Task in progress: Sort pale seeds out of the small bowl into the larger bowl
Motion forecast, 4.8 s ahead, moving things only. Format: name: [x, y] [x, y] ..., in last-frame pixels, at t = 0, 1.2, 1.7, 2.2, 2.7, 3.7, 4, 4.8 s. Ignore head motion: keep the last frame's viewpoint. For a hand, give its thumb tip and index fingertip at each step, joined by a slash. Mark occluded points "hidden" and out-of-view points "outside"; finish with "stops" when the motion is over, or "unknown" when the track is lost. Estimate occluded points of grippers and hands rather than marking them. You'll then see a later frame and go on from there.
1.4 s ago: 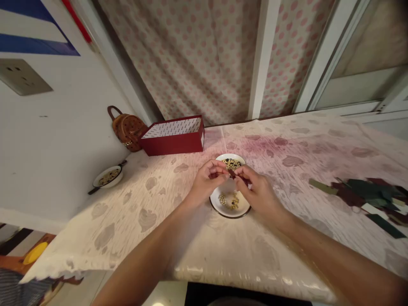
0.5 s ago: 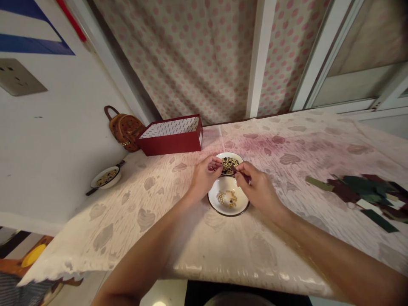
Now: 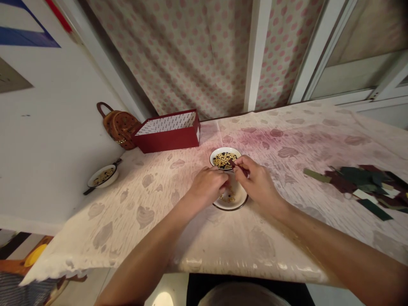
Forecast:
left hand: [223, 186]/[227, 190] [225, 167]/[220, 160] [222, 174]/[227, 173] [224, 184]/[229, 186] [226, 176]/[228, 168] [219, 160]/[216, 153] [226, 180]/[231, 178] [226, 187]/[232, 186]

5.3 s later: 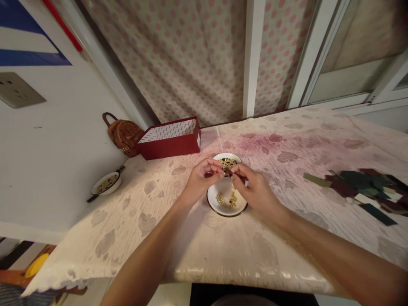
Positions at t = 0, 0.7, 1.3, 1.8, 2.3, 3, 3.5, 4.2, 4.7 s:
small dark red strip: [228, 172] [230, 172] [236, 166] [234, 166] [230, 170] [228, 172] [232, 169] stops
left hand: [226, 174]/[221, 167] [220, 170]/[217, 164] [230, 194]/[234, 192] [228, 194]/[231, 195] [226, 175]/[220, 171] [225, 174]/[221, 169] [220, 175]/[225, 170] [220, 190]/[225, 189] [219, 187]/[224, 190]

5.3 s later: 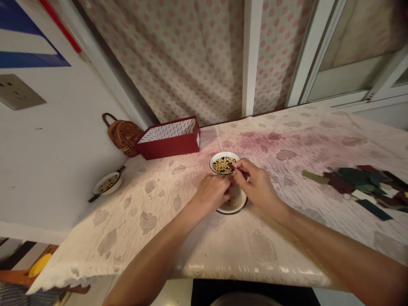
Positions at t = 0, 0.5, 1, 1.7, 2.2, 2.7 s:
left hand: [224, 191]/[228, 189] [226, 173]/[220, 169] [225, 171]/[219, 167] [219, 165]/[216, 162] [229, 191]/[233, 193] [229, 181]/[228, 176]

